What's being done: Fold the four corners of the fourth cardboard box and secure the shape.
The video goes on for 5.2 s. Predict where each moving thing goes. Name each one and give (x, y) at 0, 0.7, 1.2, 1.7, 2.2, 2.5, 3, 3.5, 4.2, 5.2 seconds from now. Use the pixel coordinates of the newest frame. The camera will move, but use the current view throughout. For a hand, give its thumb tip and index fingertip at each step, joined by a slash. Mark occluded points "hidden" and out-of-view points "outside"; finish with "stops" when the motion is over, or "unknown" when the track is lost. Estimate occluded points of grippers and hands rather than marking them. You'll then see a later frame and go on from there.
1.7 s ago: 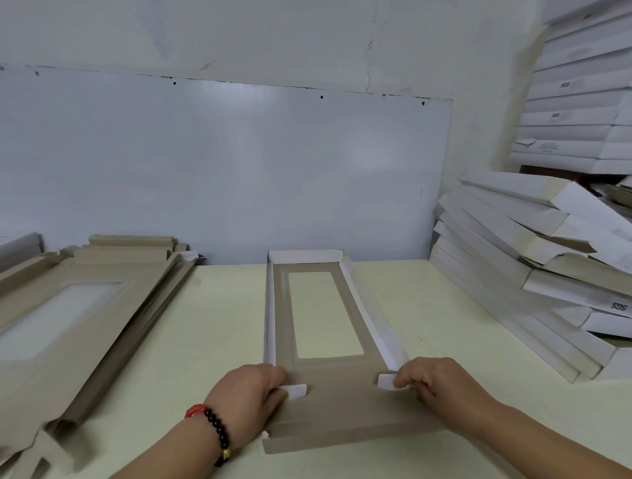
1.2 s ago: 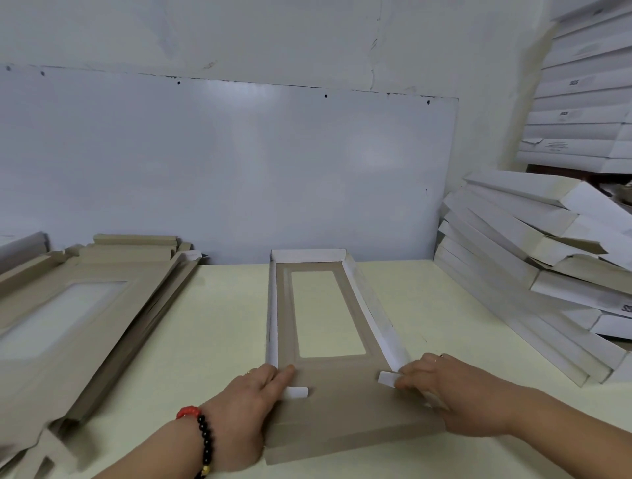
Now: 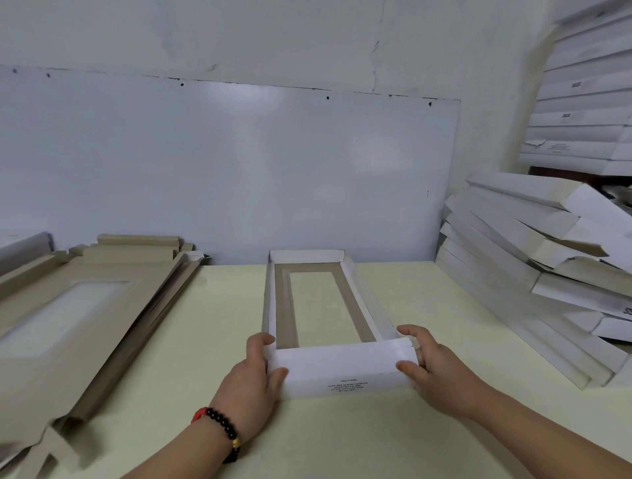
left hand: (280, 362)/(274, 343) (294, 392)/(305, 377) (276, 379)/(286, 383) (275, 375)/(291, 373) (285, 412)/(294, 384) (264, 389)/(301, 372) (275, 385)/(292, 387) (277, 384)/(289, 388) (280, 381)/(286, 387) (285, 403)/(284, 407)
right hand: (400, 360)/(396, 332) (394, 387)/(385, 397) (388, 410)/(390, 401) (385, 372)/(387, 367) (327, 397)/(320, 384) (328, 398)/(321, 393) (327, 398)/(319, 392) (328, 400)/(320, 396) (326, 399)/(319, 395) (302, 355)/(290, 360)

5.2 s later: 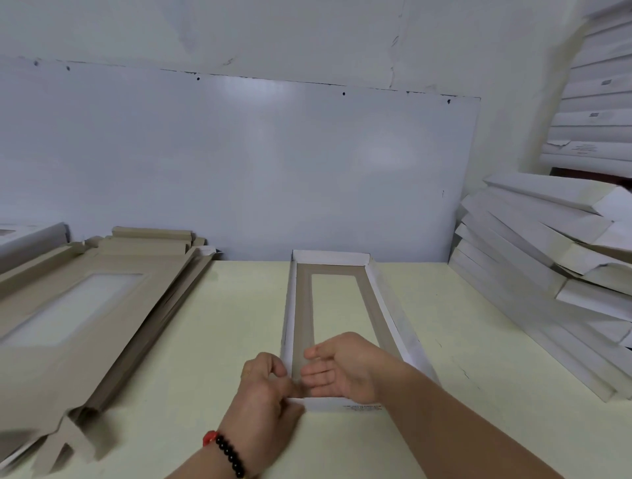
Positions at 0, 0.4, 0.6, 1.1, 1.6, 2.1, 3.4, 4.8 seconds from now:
left hand: (297, 402)/(297, 406) (301, 396)/(289, 402) (300, 397)/(291, 402) (295, 400)/(296, 400) (284, 405)/(281, 391) (286, 404)/(284, 394) (288, 402)/(284, 391) (312, 401)/(321, 390)
right hand: (314, 354)/(302, 359) (306, 340)/(296, 358) (306, 334)/(297, 356) (294, 388)/(280, 382) (284, 388)/(281, 385) (285, 385)/(282, 385) (285, 388)/(287, 386) (346, 416)/(343, 400)

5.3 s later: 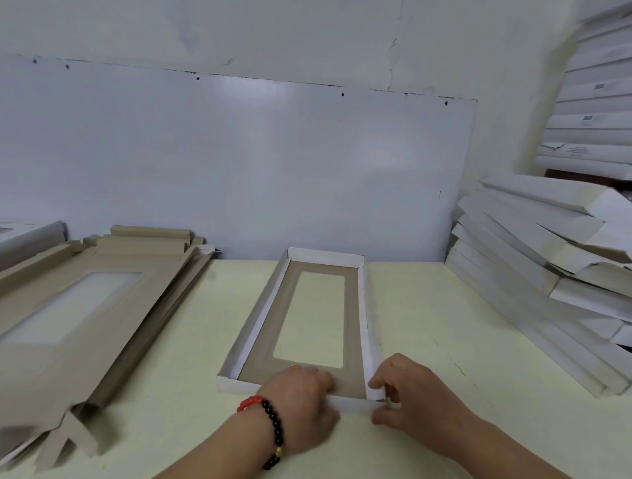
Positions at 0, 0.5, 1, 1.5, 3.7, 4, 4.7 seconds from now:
left hand: (333, 400)/(332, 384) (355, 371)/(365, 373) (362, 355)/(366, 357) (359, 366)/(364, 367) unknown
right hand: (369, 411)/(364, 385) (380, 413)/(383, 404) (374, 409)/(378, 401) (372, 408)/(374, 394) (389, 390)/(373, 383) (390, 394)/(372, 390) (381, 390)/(379, 392)

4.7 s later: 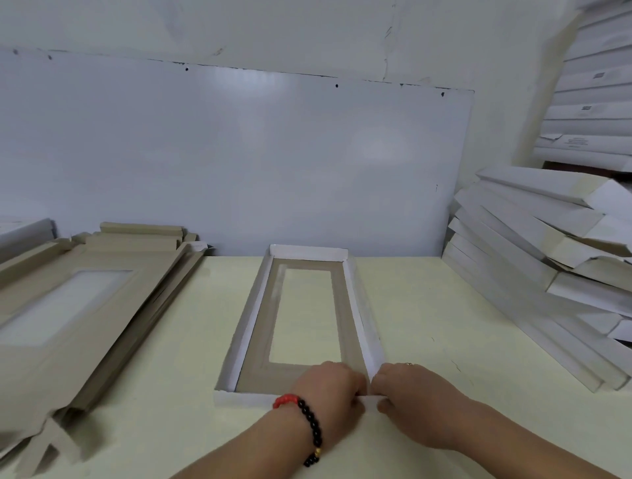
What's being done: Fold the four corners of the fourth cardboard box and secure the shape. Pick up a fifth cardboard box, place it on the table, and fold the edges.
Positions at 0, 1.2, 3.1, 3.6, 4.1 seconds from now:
white cardboard box with window: (306, 317) (327, 319) hidden (568, 175) (568, 175)
left hand: (362, 391)/(363, 390) (286, 375)/(296, 384) unknown
right hand: (375, 389)/(374, 390) (363, 404)/(384, 338) unknown

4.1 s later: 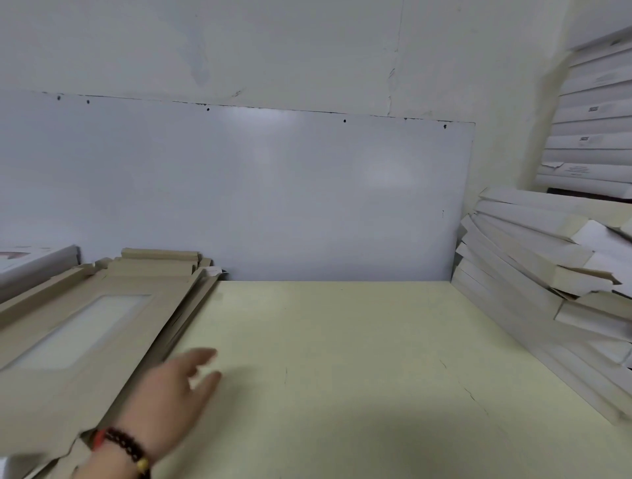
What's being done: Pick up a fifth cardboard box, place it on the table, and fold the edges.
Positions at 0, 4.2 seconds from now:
flat brown box blank with window: (79, 331) (340, 372)

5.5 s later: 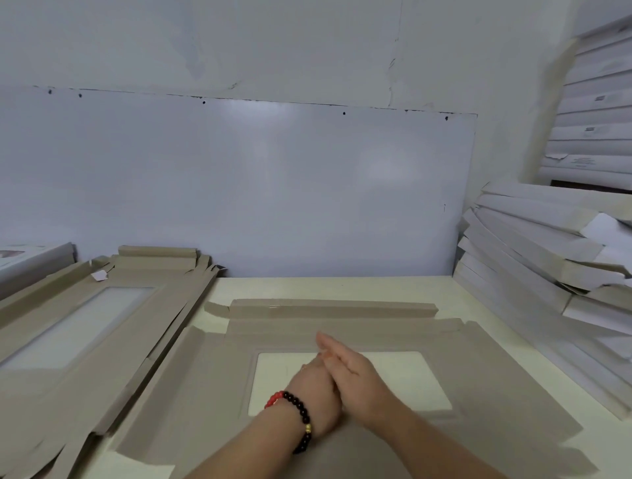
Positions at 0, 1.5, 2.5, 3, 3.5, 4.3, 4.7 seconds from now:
flat brown box blank with window: (351, 381) (351, 381) (357, 390) (359, 404) (355, 383) (353, 377) (348, 372)
left hand: (339, 380)/(345, 350) (326, 360)/(335, 346) (230, 341)/(210, 321) unknown
right hand: (323, 359)/(315, 340) (334, 342)/(315, 329) (499, 353)/(508, 340) outside/(287, 464) (438, 475)/(413, 447) (460, 420)/(465, 416) (403, 370)/(410, 347)

